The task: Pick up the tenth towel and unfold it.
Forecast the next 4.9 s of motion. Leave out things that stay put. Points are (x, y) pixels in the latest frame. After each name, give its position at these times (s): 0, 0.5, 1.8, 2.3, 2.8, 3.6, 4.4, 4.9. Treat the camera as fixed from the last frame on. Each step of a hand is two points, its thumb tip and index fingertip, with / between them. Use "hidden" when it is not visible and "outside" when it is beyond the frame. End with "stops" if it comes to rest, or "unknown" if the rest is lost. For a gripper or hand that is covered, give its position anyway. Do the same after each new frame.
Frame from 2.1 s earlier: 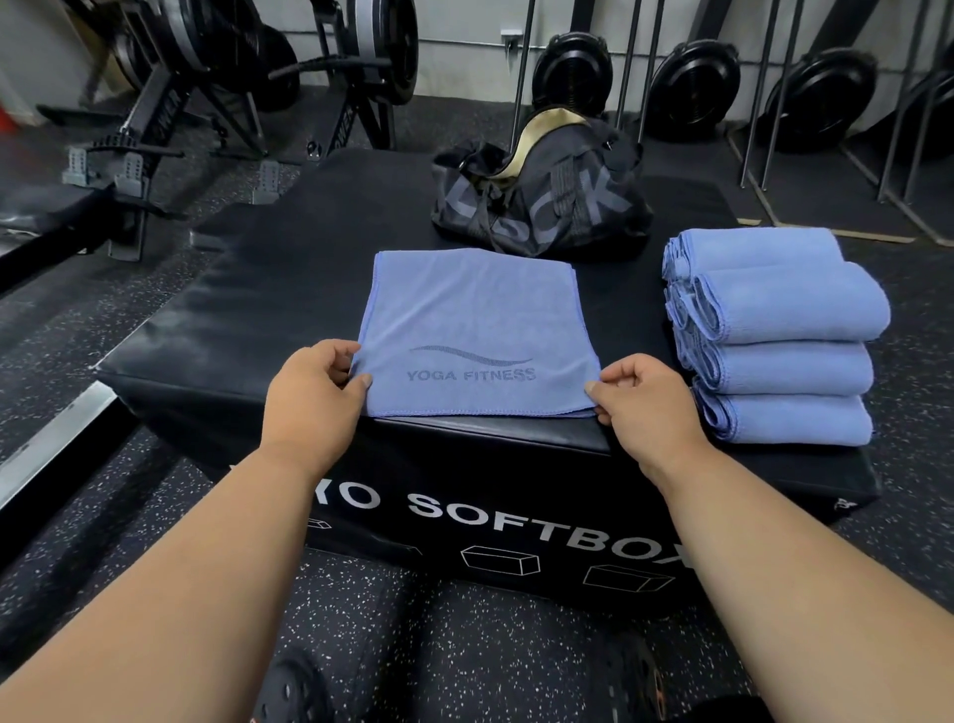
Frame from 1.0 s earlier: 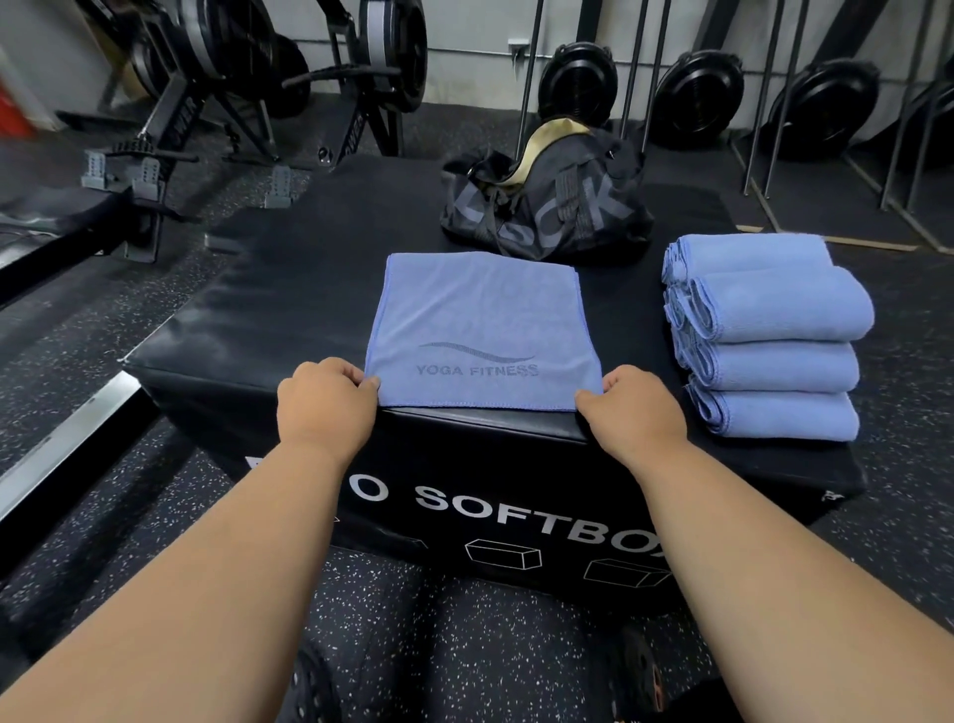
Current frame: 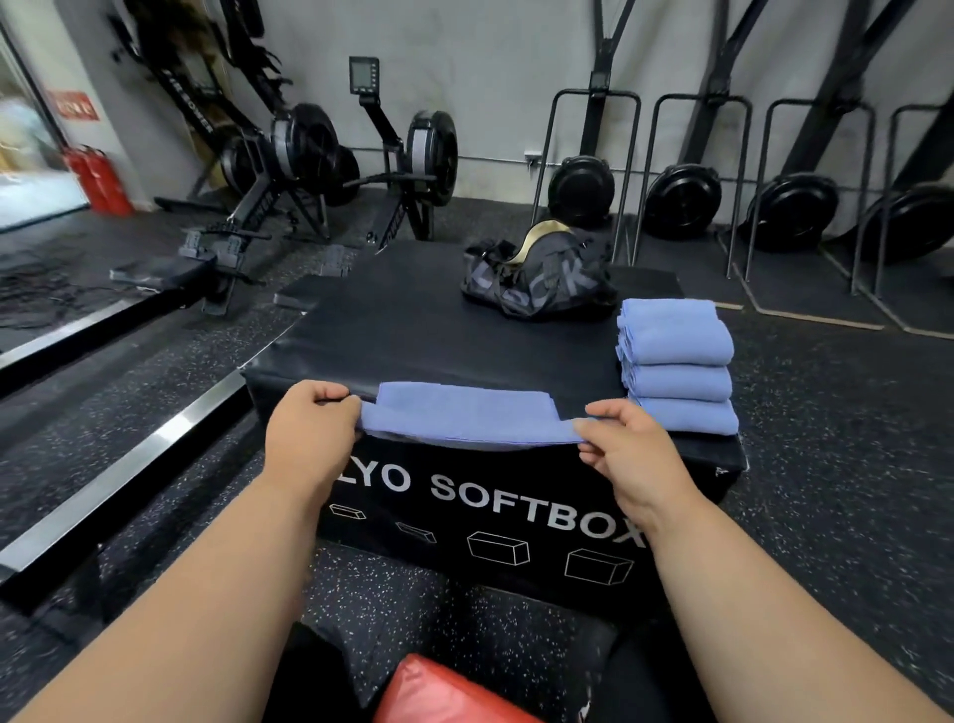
light blue towel: (468, 416) (465, 604) (430, 563) (382, 481) (436, 450) (406, 393) (400, 430) (457, 457)
left hand: (352, 401)/(351, 396) (424, 439)/(400, 421) (393, 467)/(416, 434) (337, 311)/(411, 294) (349, 273)/(431, 254) (328, 188)/(394, 135) (278, 250)/(298, 204) (313, 412)/(308, 393)
right hand: (576, 425)/(583, 412) (490, 452)/(506, 437) (486, 506)/(463, 469) (468, 518)/(469, 467) (474, 507)/(485, 440) (443, 555)/(443, 519) (512, 520)/(523, 528) (612, 458)/(609, 460)

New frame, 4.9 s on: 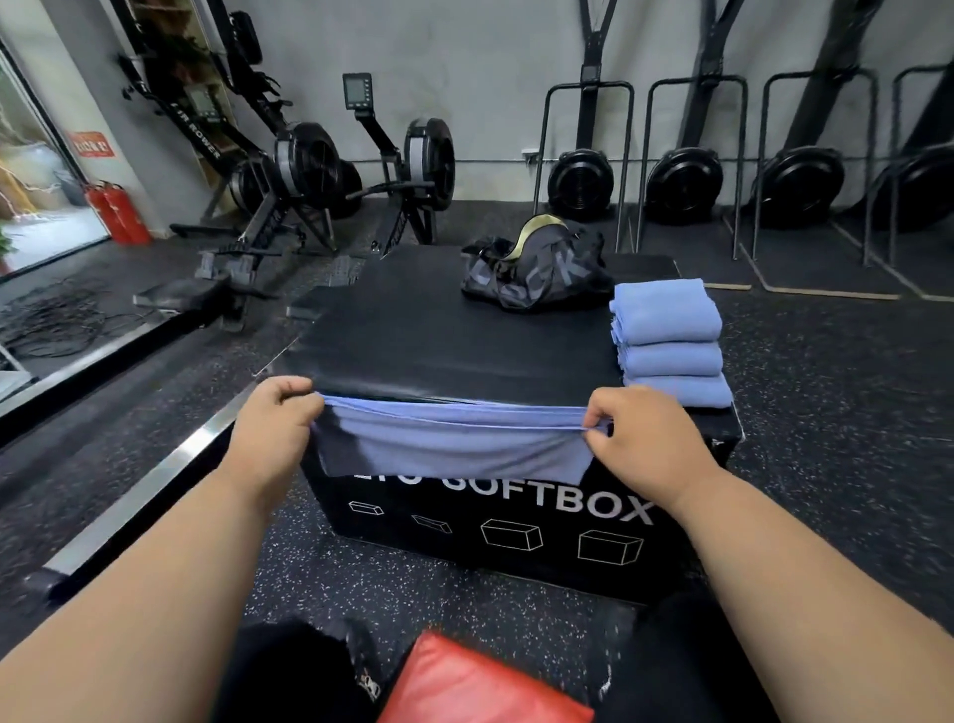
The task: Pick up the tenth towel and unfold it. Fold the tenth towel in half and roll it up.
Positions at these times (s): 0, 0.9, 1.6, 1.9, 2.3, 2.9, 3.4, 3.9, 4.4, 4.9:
light blue towel: (452, 437) (480, 362) (481, 364) (477, 368) (474, 366) (476, 355) (469, 363) (479, 365) stops
left hand: (318, 404)/(314, 388) (396, 346)/(401, 333) (406, 350)/(409, 352) (400, 350)/(403, 354) (400, 349)/(403, 352) (466, 377)/(451, 361) (420, 413)/(420, 381) (457, 405)/(456, 405) (454, 429)/(438, 386) (427, 394)/(430, 390)
right hand: (597, 429)/(594, 431) (558, 339)/(562, 334) (556, 327)/(551, 316) (552, 331)/(536, 320) (544, 331)/(540, 316) (494, 369)/(495, 345) (506, 339)/(520, 325) (517, 318)/(507, 314) (450, 365)/(460, 334) (463, 347)/(482, 322)

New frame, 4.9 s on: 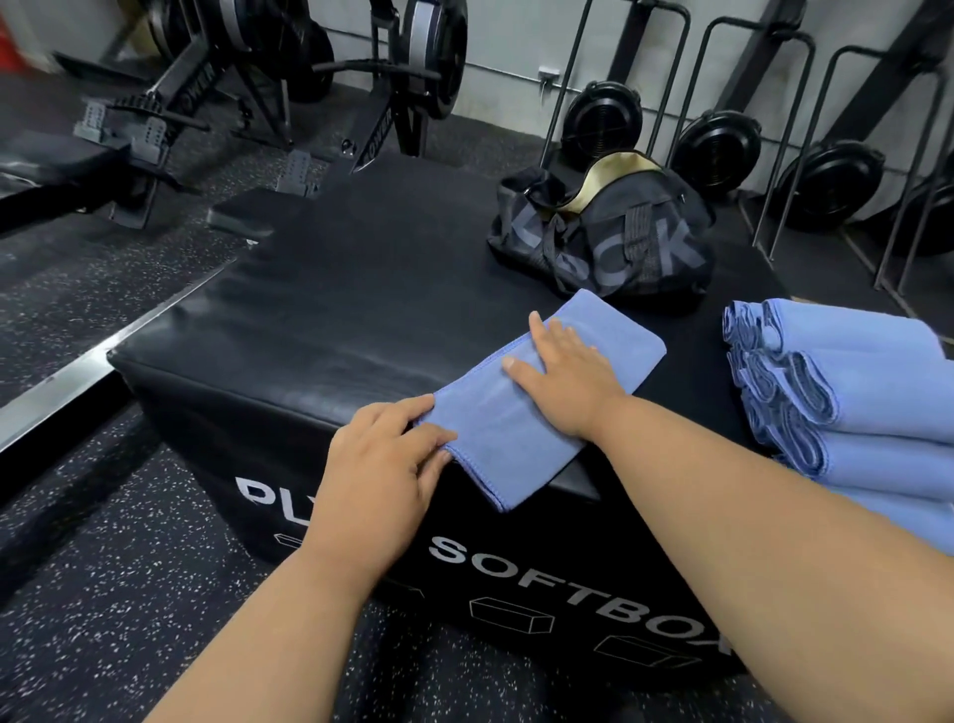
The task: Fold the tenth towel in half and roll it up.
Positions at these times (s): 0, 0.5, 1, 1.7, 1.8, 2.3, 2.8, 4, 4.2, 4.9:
light blue towel: (534, 397) (536, 400) (535, 402) (548, 406) (554, 412) (585, 442) (586, 424) stops
left hand: (443, 448)/(447, 438) (441, 461)/(442, 421) (449, 470)/(445, 417) (468, 477)/(468, 472) (493, 498)/(487, 491) (550, 544)/(553, 505) (530, 444)/(492, 476) (517, 449)/(509, 459) (525, 465)/(543, 460) (508, 492)/(531, 454)
right hand: (507, 359)/(536, 315) (554, 336)/(550, 312) (501, 374)/(550, 303) (516, 565)/(520, 442) (546, 543)/(541, 459) (660, 526)/(626, 493) (642, 479)/(634, 479) (647, 495)/(637, 481) (640, 490)/(627, 479) (638, 487)/(625, 476)

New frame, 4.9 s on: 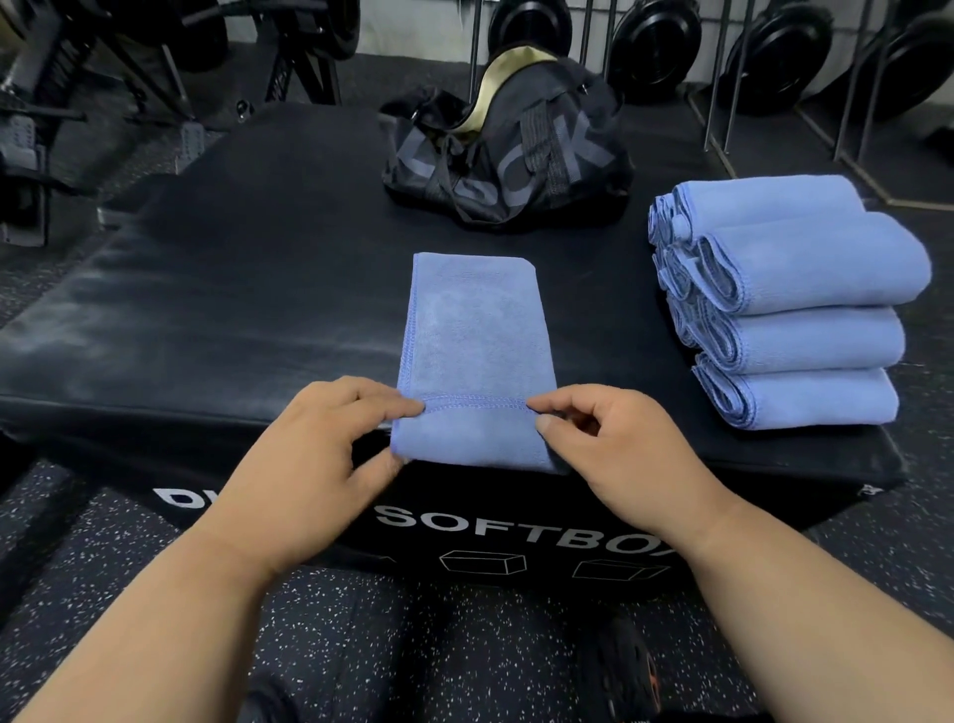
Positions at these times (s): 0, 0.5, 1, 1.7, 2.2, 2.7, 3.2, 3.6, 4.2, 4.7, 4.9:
light blue towel: (475, 362) (468, 365) (464, 373) (467, 371) (464, 368) (470, 391) (470, 397) (466, 384) stops
left hand: (403, 450)/(422, 405) (400, 424)/(413, 424) (397, 407)/(383, 354) (424, 472)/(430, 383) (409, 437)/(422, 381) (408, 409)/(408, 415) (392, 375)/(382, 362) (481, 434)/(473, 377) (459, 422)/(439, 367) (440, 446)/(419, 374) (425, 405)/(422, 375)
right hand: (542, 417)/(526, 408) (538, 444)/(519, 409) (525, 392)/(531, 355) (533, 399)/(514, 374) (521, 445)/(511, 377) (546, 403)/(540, 364) (543, 367)/(536, 342) (531, 352)/(522, 325) (495, 407)/(490, 344) (490, 396)/(476, 349) (511, 366)/(502, 334)

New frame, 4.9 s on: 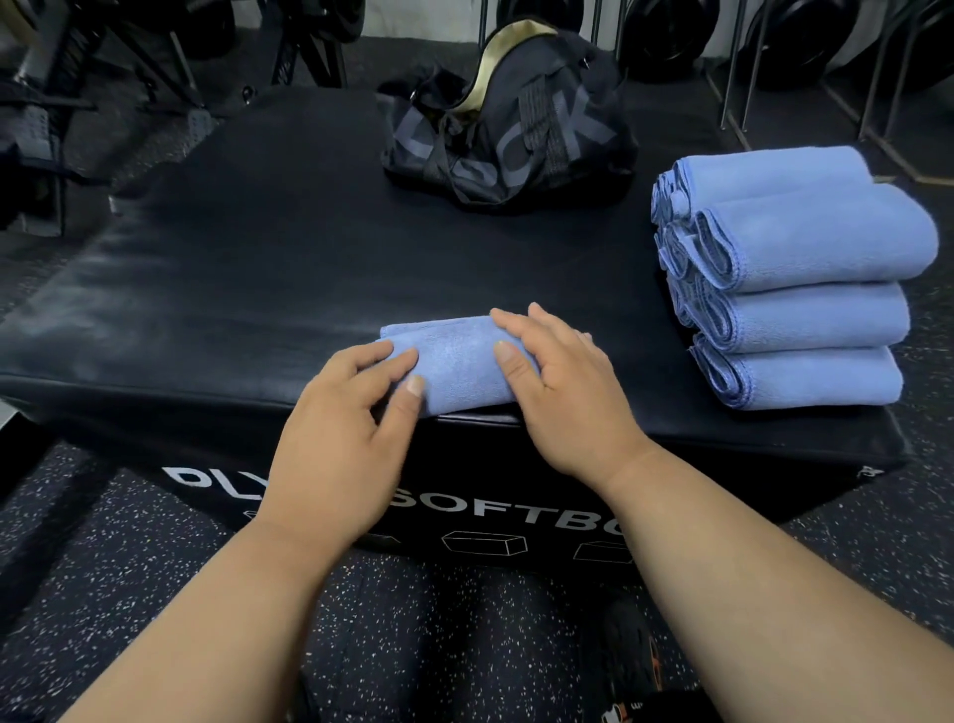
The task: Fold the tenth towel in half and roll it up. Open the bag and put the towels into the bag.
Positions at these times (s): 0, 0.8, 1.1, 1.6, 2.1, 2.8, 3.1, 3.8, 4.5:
light blue towel: (456, 364) (494, 396) (575, 400) (765, 412) outside (853, 170) stops
black duffel bag with gold lining: (508, 122) (508, 122) (508, 122) (508, 122) (508, 122) (508, 122) (508, 122) (512, 126) (502, 195)
left hand: (414, 383)/(413, 354) (419, 374)/(392, 347) (487, 377)/(501, 367) (650, 389)/(631, 350) (797, 131)/(764, 102) (770, 133)/(719, 159) (617, 189)/(599, 210) (491, 207)/(462, 182) (443, 385)/(436, 338)
right hand: (500, 345)/(495, 314) (542, 369)/(555, 368) (630, 365)/(620, 307) (804, 328)/(785, 322) (853, 348)/(848, 360) (825, 338)/(798, 356) (749, 359)/(735, 372) (630, 337)/(626, 344) (621, 343)/(611, 352)

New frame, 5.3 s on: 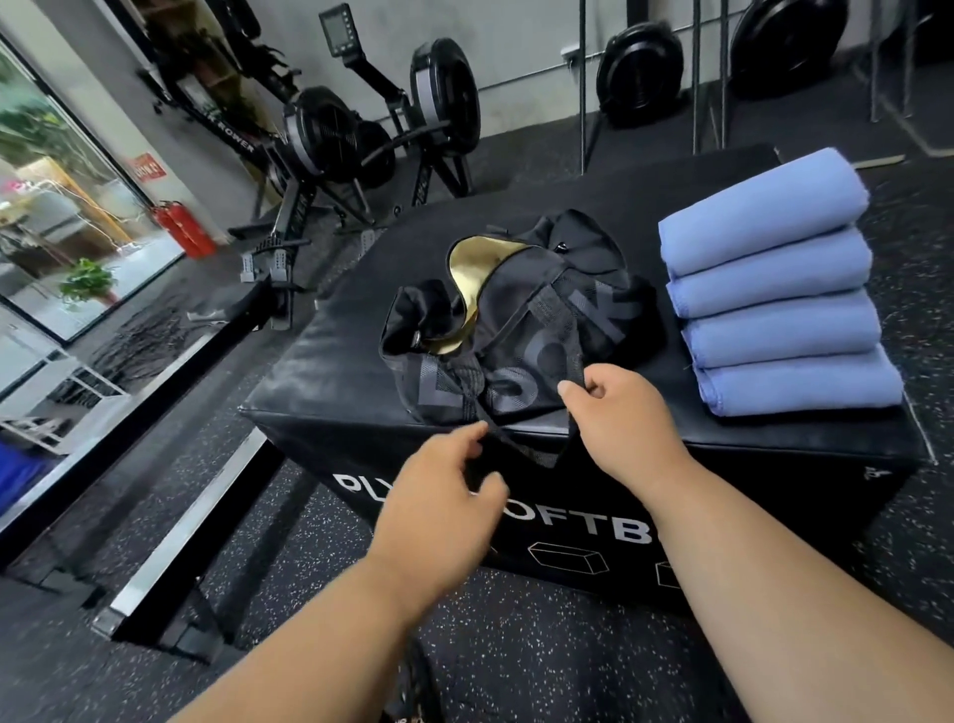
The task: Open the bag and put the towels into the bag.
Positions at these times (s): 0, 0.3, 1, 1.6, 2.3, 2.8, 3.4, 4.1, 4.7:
black duffel bag with gold lining: (517, 321) (523, 315) (527, 341) (543, 359) (512, 351) (518, 365) (532, 368) (535, 380) (538, 383)
left hand: (496, 468)/(485, 410) (448, 387)/(446, 347) (490, 439)/(484, 416) (472, 396)/(475, 359) (389, 305)/(371, 266) (440, 344)/(419, 285) (552, 337)/(548, 293) (550, 346)/(545, 312) (565, 336)/(557, 307)
right hand: (569, 383)/(606, 408) (572, 378)/(582, 371) (560, 384)/(588, 341) (554, 377)/(549, 340) (538, 380)/(541, 360) (572, 353)/(548, 338) (608, 326)/(589, 312) (615, 312)/(587, 305) (627, 306)/(593, 307)

